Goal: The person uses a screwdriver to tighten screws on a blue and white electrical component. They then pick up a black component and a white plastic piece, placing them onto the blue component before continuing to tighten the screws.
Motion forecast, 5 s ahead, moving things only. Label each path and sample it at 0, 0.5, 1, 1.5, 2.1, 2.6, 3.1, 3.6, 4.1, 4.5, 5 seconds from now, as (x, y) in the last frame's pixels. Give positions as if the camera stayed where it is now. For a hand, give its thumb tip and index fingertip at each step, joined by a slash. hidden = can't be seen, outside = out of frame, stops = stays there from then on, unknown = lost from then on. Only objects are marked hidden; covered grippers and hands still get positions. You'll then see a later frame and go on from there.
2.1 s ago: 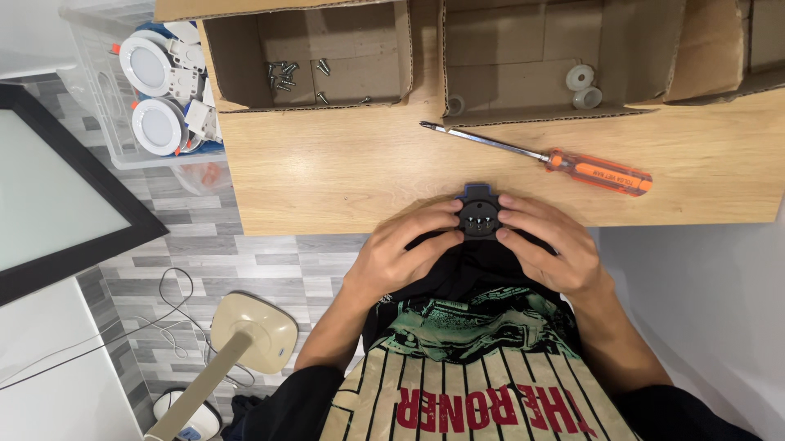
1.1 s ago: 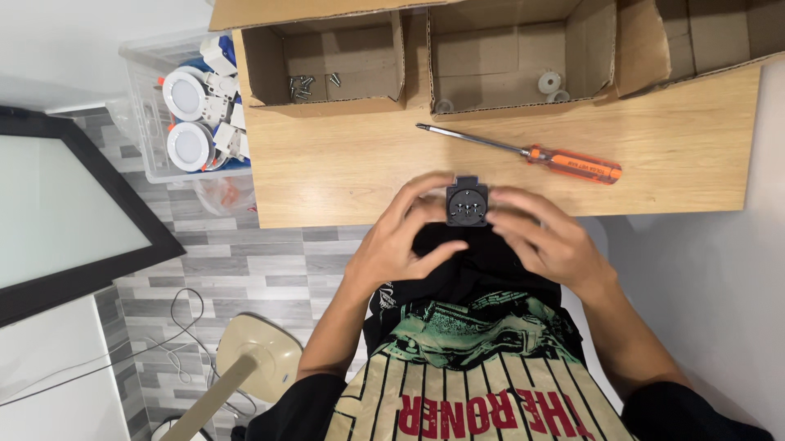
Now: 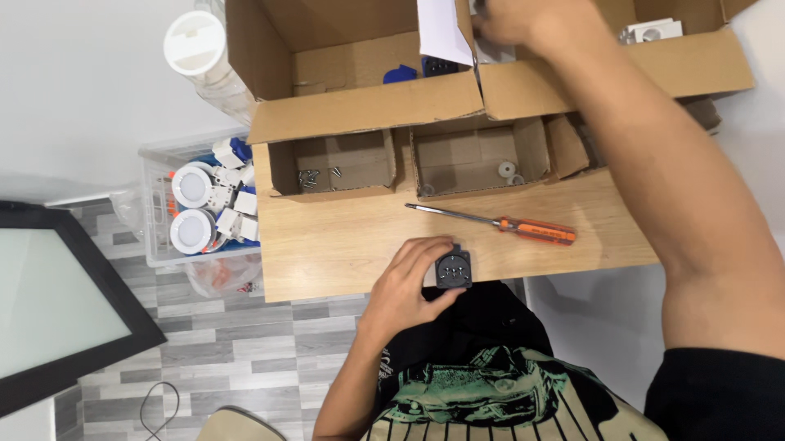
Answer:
blue and black socket with flip lid: (453, 269) (451, 270) (422, 275) (382, 300) (428, 278) (440, 273) stops
white square socket housing: (491, 37) (491, 5) (597, 31) (474, 266) (447, 268) (441, 271) stops
small open cardboard box of white caps: (478, 157) (478, 157) (478, 157) (478, 157) (478, 157) (478, 157) (478, 157) (478, 157) (478, 157) (486, 181) (486, 170)
left hand: (465, 286)/(452, 248) (463, 287)/(450, 248) (435, 297)/(410, 249) (402, 329)/(370, 275) (440, 302)/(426, 259) (451, 291)/(446, 255) (457, 288)/(449, 255) (455, 290)/(448, 252) (432, 211)/(435, 198) (430, 245)/(443, 236) (430, 239)/(443, 232)
right hand: (486, 24)/(497, 27) (474, 25)/outside (594, 70)/outside (462, 304)/(475, 230) (441, 290)/(439, 237) (449, 289)/(442, 238) (443, 295)/(445, 228) (446, 307)/(440, 223) (484, 195)/(479, 189) (511, 190)/(487, 193) (518, 176)/(511, 185)

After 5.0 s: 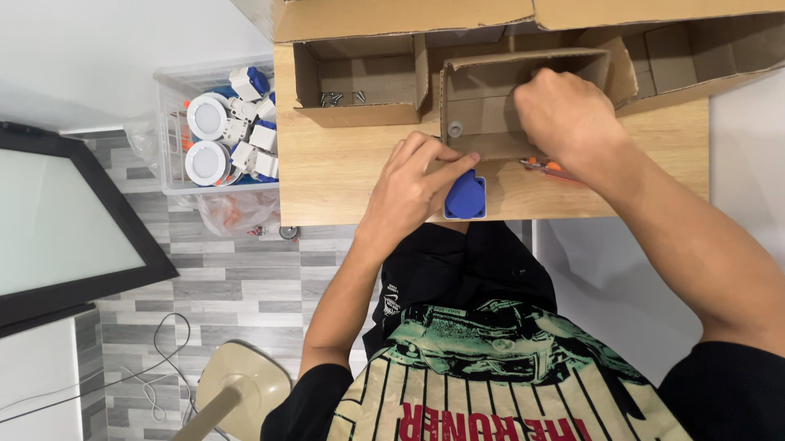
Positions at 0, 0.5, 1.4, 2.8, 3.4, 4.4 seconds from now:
blue and black socket with flip lid: (465, 197) (465, 197) (469, 199) (454, 193) (450, 193) (470, 232)
white square socket housing: (465, 201) (465, 201) hidden (459, 193) (454, 195) (476, 229)
small open cardboard box of white caps: (521, 107) (516, 84) stops
small round white plastic cap: hidden hidden (564, 139) (499, 198) (508, 201) (504, 225)
left hand: (460, 164)/(476, 154) (454, 142)/(478, 135) (508, 223)/(477, 181) (466, 202)/(468, 184) (462, 213)/(464, 187) (479, 253)/(484, 238)
right hand: (555, 113)/(545, 124) (529, 113)/(524, 127) (579, 144)/(577, 134) (502, 209)/(501, 185) (510, 213)/(510, 194) (505, 231)/(504, 220)

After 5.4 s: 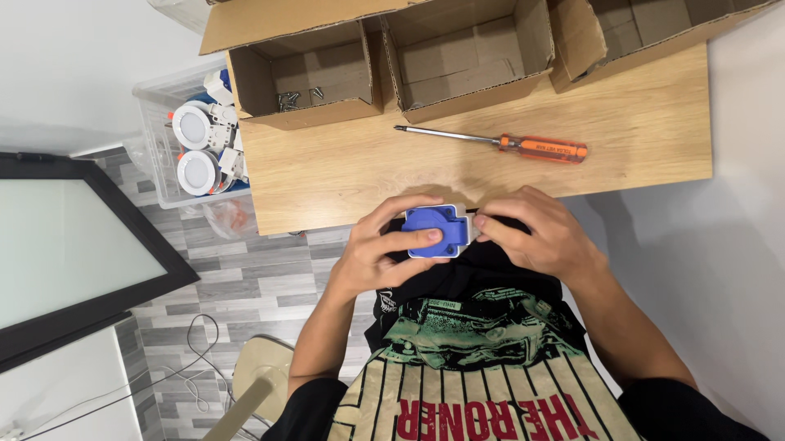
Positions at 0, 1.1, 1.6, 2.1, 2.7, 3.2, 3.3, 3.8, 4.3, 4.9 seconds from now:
blue and black socket with flip lid: (434, 232) (460, 247) (442, 197) (441, 191) (435, 172) (441, 174) stops
white square socket housing: (438, 229) (456, 215) (438, 186) (438, 185) (423, 177) (426, 179) stops
orange-handled screwdriver: (505, 142) (505, 142) (511, 153) (677, 174) (399, 99) (396, 83) (408, 75) (588, 118) (599, 200) (595, 207)
small silver screw: hidden hidden hidden (315, 93) hidden hidden hidden (389, 111) (416, 201) (420, 217)
left hand: (442, 257)/(440, 238) (458, 252)/(472, 263) (446, 211)/(447, 200) (446, 205)/(444, 191) (441, 185)/(441, 168) (449, 191)/(442, 167) (451, 195)/(444, 170) (375, 200)/(368, 178) (408, 220)/(400, 204) (412, 227)/(406, 225)
right hand: (479, 225)/(472, 220) (493, 187)/(478, 215) (550, 172)/(561, 150) (716, 188)/(680, 185) (455, 136)/(452, 96) (454, 120)/(455, 76) (469, 112)/(477, 68) (679, 125)/(645, 99) (726, 218)/(717, 181) (712, 207)/(710, 183)

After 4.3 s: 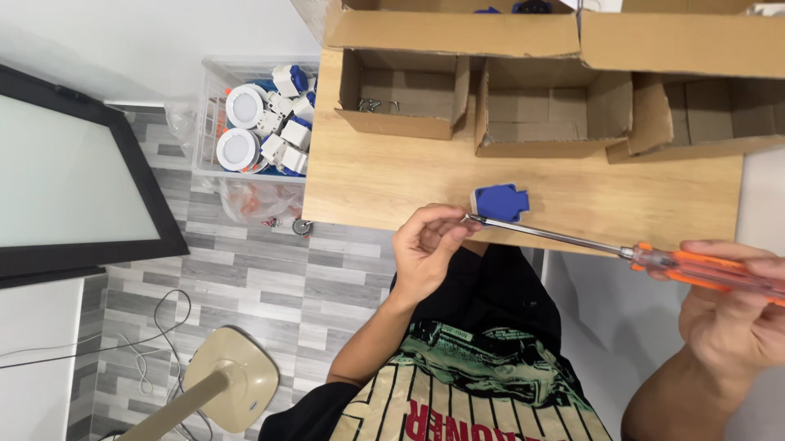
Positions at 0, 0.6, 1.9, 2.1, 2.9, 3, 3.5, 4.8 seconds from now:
white square socket housing: (482, 202) (482, 202) (496, 208) (497, 208) (492, 222) (491, 223) (483, 217) (474, 219)
orange-handled screwdriver: (640, 256) (634, 262) (628, 165) (620, 154) (567, 161) (564, 162) (571, 159) (567, 167)
small silver screw: (466, 218) (466, 234) (513, 191) (517, 186) (521, 189) stops
left hand: (463, 231)/(460, 215) (466, 238)/(463, 234) (503, 230)/(488, 202) (503, 231)/(488, 202) (525, 249)/(506, 172) (530, 237)/(502, 171) (522, 235)/(484, 180) (511, 231)/(473, 205)
right hand: (757, 295)/(752, 262) (744, 284)/(744, 263) (732, 149)/(704, 116) (706, 131)/(689, 99) (582, 158)/(607, 82) (561, 162)/(604, 85) (589, 162)/(606, 70) (554, 169)/(586, 101)

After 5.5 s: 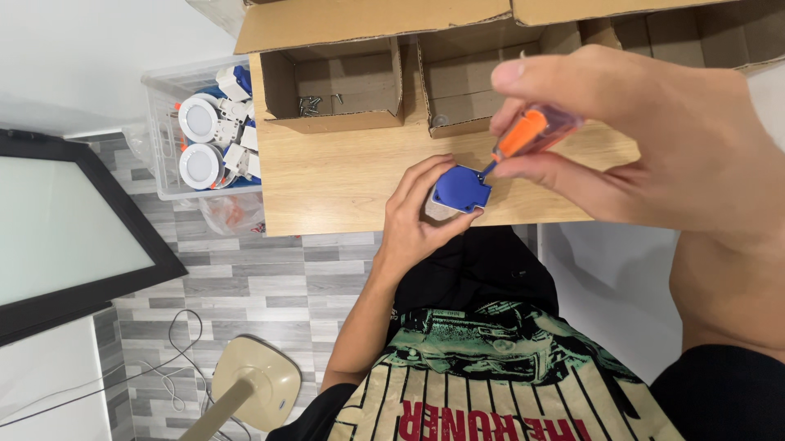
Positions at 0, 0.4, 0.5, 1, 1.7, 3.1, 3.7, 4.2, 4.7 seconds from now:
orange-handled screwdriver: (503, 154) (506, 156) (506, 160) (518, 165) (514, 168) (531, 202) (526, 199) (522, 197) (517, 209)
right hand: (503, 152)/(511, 80) (552, 153)/(518, 76) (538, 170)/(518, 87) (469, 192)/(518, 120) (472, 164)/(505, 127) (559, 198)/(485, 168) (430, 193)/(499, 148) (551, 201)/(495, 167) (451, 162)/(491, 147)

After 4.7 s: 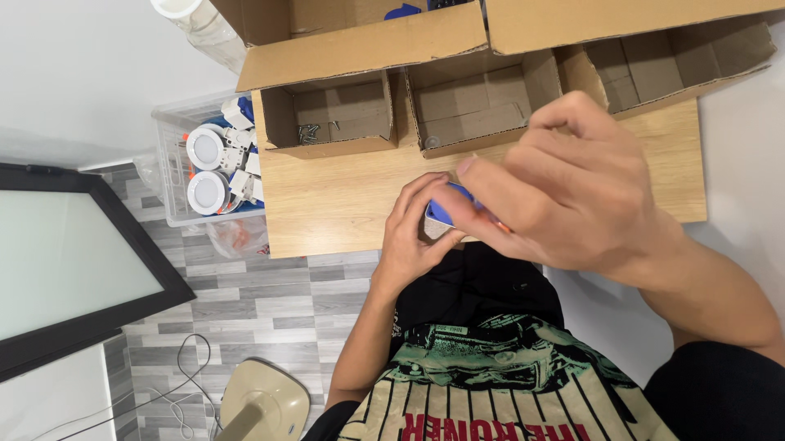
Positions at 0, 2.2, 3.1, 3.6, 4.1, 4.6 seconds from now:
blue and black socket with flip lid: (449, 205) (463, 204) stops
white square socket housing: (435, 227) (453, 210) stops
orange-handled screwdriver: (497, 220) (530, 151) (486, 135) (552, 207) (565, 260) (568, 269)
small silver screw: (336, 125) (336, 125) (359, 139) (390, 209) (416, 257) (452, 281)
left hand: (469, 228)/(445, 180) (488, 220)/(447, 181) (468, 249)/(434, 181) (375, 238)/(354, 214) (412, 270)/(405, 269) (452, 291)/(448, 290)
right hand: (434, 180)/(467, 164) (592, 198)/(572, 143) (532, 147)/(540, 118) (621, 226)/(635, 188) (642, 284)/(696, 253) (642, 285)/(699, 235)

